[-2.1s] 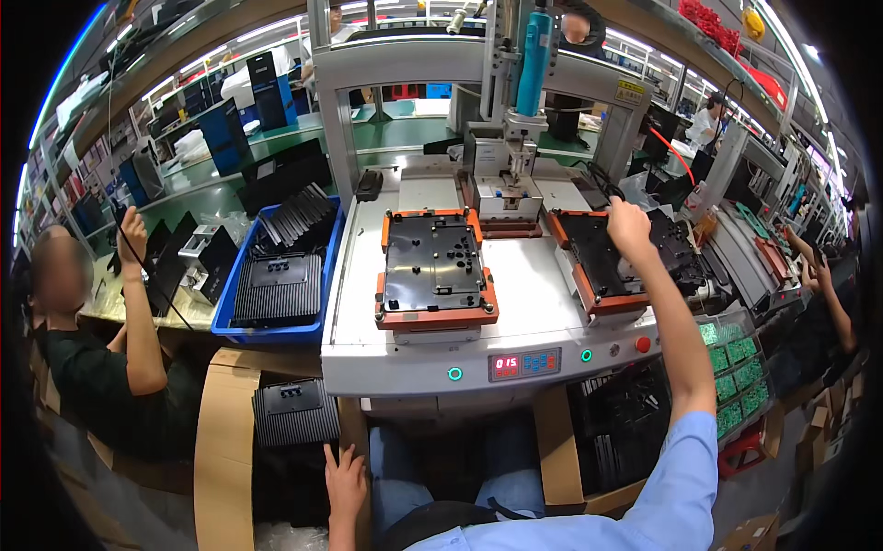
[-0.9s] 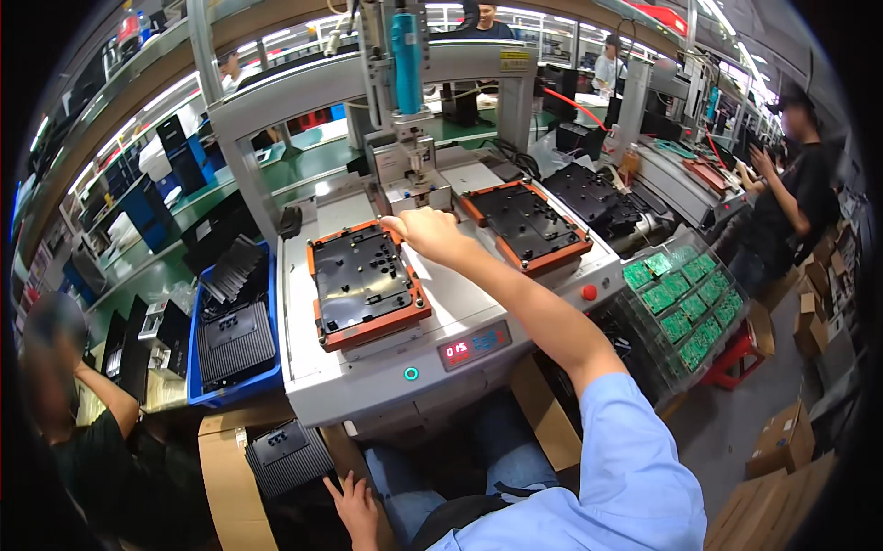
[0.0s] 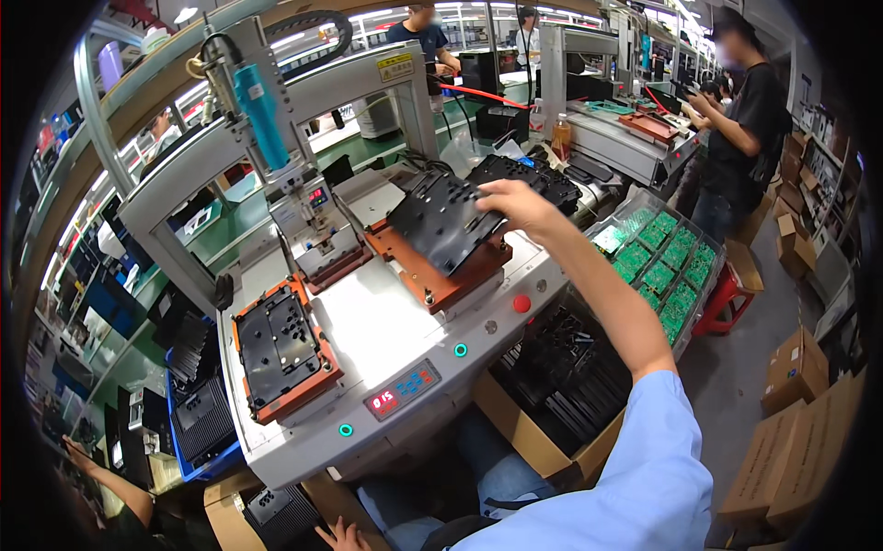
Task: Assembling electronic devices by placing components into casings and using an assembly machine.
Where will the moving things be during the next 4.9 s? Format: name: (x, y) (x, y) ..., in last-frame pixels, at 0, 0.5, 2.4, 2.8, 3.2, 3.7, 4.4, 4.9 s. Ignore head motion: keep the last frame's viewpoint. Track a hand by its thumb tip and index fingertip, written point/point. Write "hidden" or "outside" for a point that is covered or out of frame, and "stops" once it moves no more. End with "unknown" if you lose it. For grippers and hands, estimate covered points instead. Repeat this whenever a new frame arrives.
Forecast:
black plastic casing panel: (444, 222) (581, 168) hidden hidden hidden hidden hidden hidden
black plastic casing panel: (277, 344) (277, 344) (592, 130) hidden hidden hidden hidden hidden
left hand: (358, 533)/(353, 524) (360, 537)/(354, 529) (360, 533)/(356, 525) outside/(323, 546) outside (322, 524)/(288, 508) outside outside
right hand: (477, 203)/(472, 195) (600, 168)/(602, 162) (634, 152)/(630, 147) (601, 203)/(599, 179) (595, 157)/(590, 157) (575, 315)/(565, 306) (479, 487)/(471, 488) (475, 497)/(467, 496)

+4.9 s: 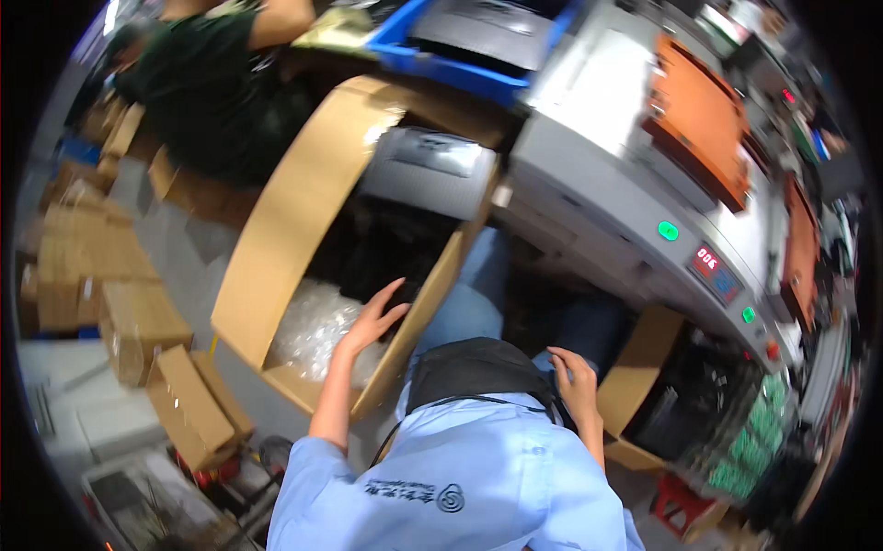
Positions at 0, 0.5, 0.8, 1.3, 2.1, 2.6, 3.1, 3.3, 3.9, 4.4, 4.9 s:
black ribbed casing panel: hidden (347, 257) (322, 274) (566, 360) (567, 387) (565, 385) (594, 368) (590, 357) (569, 344) (561, 342) (561, 339)
small button strip: hidden hidden hidden hidden (594, 352) (592, 358) (612, 365) (615, 359) (593, 345) (584, 343) (583, 340)
left hand: (404, 309)/(400, 281) (349, 286)/(341, 274) (274, 287)/(276, 268) (544, 297)/(542, 312) (584, 327)/(571, 346) (577, 356)/(573, 350) (582, 335)/(584, 309) (565, 333)/(567, 307) (551, 325)/(555, 307) (543, 323)/(547, 305) (542, 323)/(547, 306)
right hand: (558, 360)/(554, 351) (686, 381)/(688, 368) (736, 398)/(737, 394) (718, 388)/(716, 389) (607, 381)/(613, 363) (587, 375)/(595, 355) (610, 373)/(609, 364) (616, 369)/(618, 362) (701, 410)/(717, 412) (663, 418)/(679, 425) (634, 425)/(657, 421)

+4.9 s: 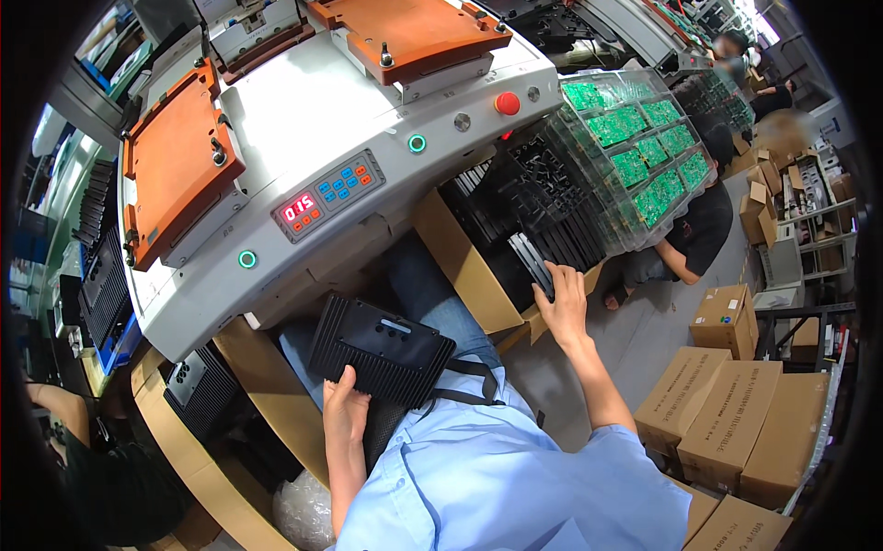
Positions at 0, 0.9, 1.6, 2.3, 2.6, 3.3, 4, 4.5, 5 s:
black ribbed casing panel: (381, 350) (379, 353) (375, 355) (377, 334) (361, 341) (358, 361) (220, 213) (159, 149) (176, 144)
small button strip: (396, 326) (393, 327) (390, 326) (415, 302) hidden hidden hidden hidden hidden
small black cover plate: hidden (521, 276) (505, 260) (402, 282) (380, 298) (386, 335) hidden hidden hidden
left hand: (349, 368)/(344, 347) (348, 369)/(344, 348) (346, 371)/(343, 350) (373, 344)/(372, 327) (359, 344)/(361, 323) (341, 348)/(346, 334) (285, 385)/(290, 300) (224, 207)/(172, 165) (251, 209)/(208, 164)
right hand: (539, 289)/(550, 264) (509, 287)/(522, 263) (506, 273)/(522, 250) (426, 302)/(410, 267) (389, 321)/(372, 289) (400, 371)/(364, 337) (315, 85)/(325, 107) (208, 67)/(227, 81) (219, 56)/(262, 55)

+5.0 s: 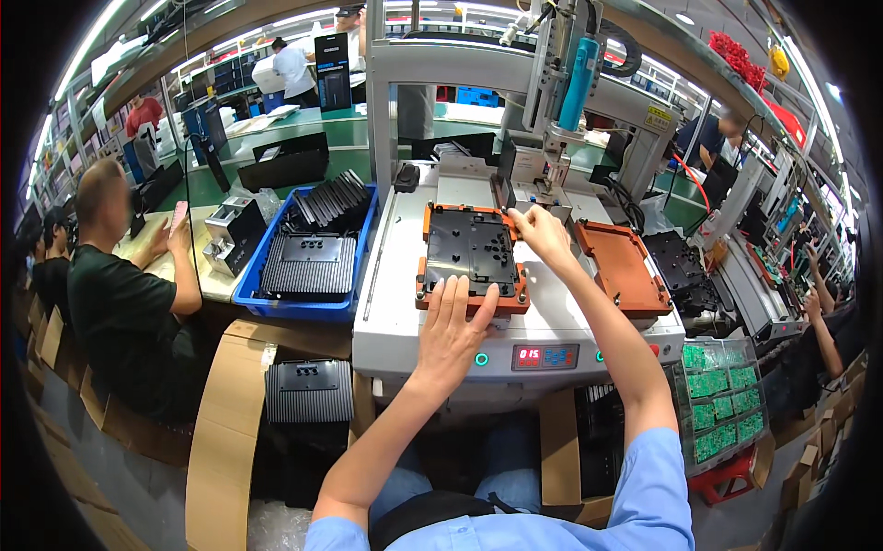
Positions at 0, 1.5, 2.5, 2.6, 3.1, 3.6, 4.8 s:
black ribbed casing panel: hidden hidden hidden hidden hidden (279, 492) (463, 495)
left hand: (487, 328)/(498, 286) (462, 388)/(474, 364) (325, 497)/(315, 489) (330, 503)/(320, 499) (295, 485)/(283, 480) (255, 497)/(247, 491) (419, 439)/(421, 452)
right hand: (510, 210)/(531, 231) (525, 364)/(535, 341) (596, 469)/(596, 461) (576, 465)/(574, 457) (527, 461)/(521, 455) (522, 451)/(516, 442) (653, 402)/(657, 400)

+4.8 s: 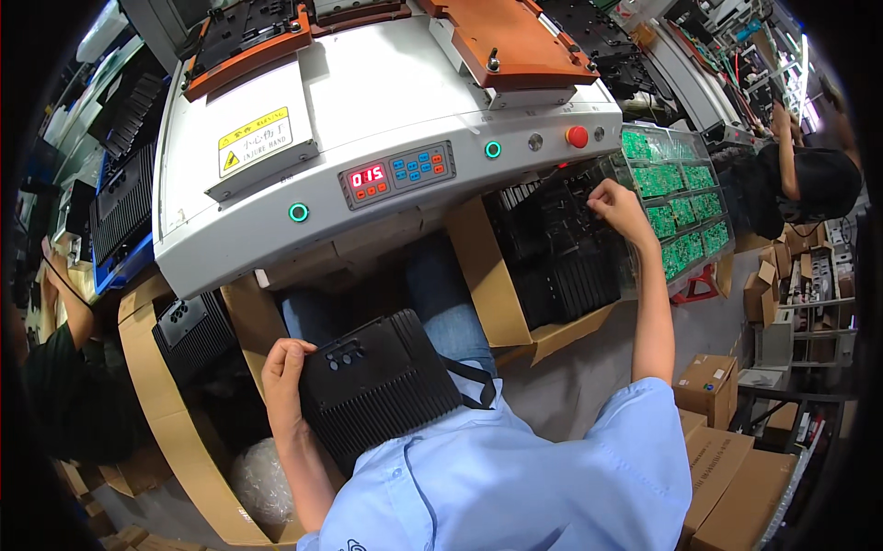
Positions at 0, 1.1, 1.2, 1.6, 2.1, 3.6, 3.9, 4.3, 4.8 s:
black ribbed casing panel: (377, 387) (406, 373) (406, 374) (403, 380) (414, 386) (371, 338) (374, 336) (379, 336) (376, 353)
small button strip: (593, 204) (403, 326) (404, 329) (406, 340) hidden (398, 311) (399, 310) (405, 315) (410, 331)
left hand: (296, 341)/(309, 353) (367, 317)/(376, 323) (366, 317)/(376, 325) (376, 327)/(381, 334) (394, 353)/(389, 345) (345, 341)/(340, 321) (349, 338)/(344, 320) (353, 341)/(349, 319) (350, 363)/(345, 338)
right hand: (591, 203)/(595, 200) (428, 329)/(422, 321) (429, 331)/(423, 325) (420, 339)/(416, 319) (410, 350)/(410, 336) (600, 298)/(607, 294) (510, 332)/(525, 331) (513, 327)/(523, 332) (522, 320)/(533, 320)

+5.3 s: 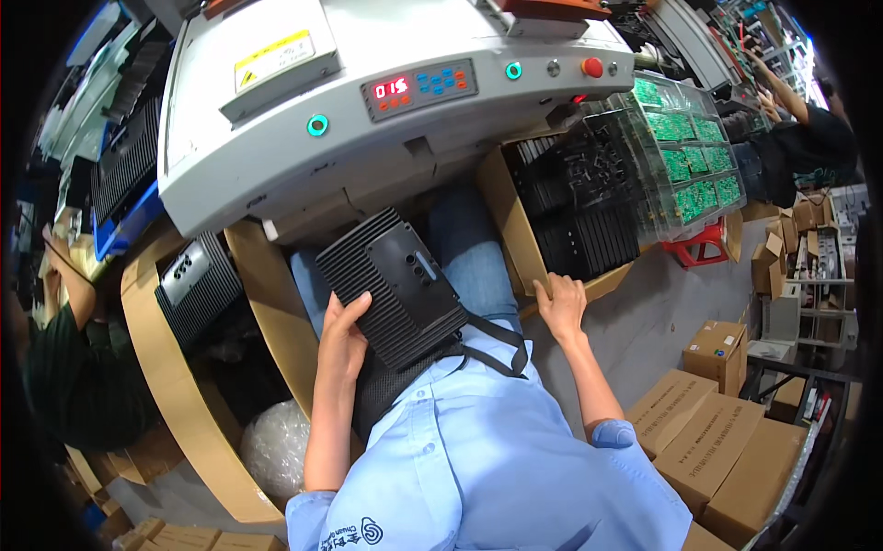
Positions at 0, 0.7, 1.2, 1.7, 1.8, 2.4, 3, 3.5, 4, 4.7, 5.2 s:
black ribbed casing panel: (392, 288) (377, 289) (375, 284) (389, 278) (389, 277) (387, 279) (385, 284) (383, 279) (384, 280) (396, 254) (388, 296)
small button strip: (425, 264) (404, 260) (401, 257) (419, 254) (420, 256) (417, 255) (411, 256) (410, 256) (413, 256) hidden hidden
small black cover plate: hidden hidden hidden hidden hidden (565, 250) (562, 248) (556, 262) (556, 262) (419, 231) (408, 272)
left hand: (365, 297)/(359, 272) (351, 293)/(345, 269) (347, 287)/(340, 269) (362, 284)/(357, 266) (362, 284)/(357, 264) (362, 281)/(355, 263) (359, 284)/(353, 263) (357, 286)/(353, 265) (359, 286)/(354, 265) (381, 265)/(375, 248) (351, 270)/(367, 269)
right hand: (539, 283)/(549, 289) (597, 198)/(614, 193) (589, 182)/(603, 180) (567, 257)/(578, 242) (563, 257)/(575, 242) (568, 256)/(580, 241) (584, 251)/(583, 242) (581, 258)/(579, 246) (557, 296)/(578, 260) (434, 281)/(428, 237) (454, 333)/(412, 285)

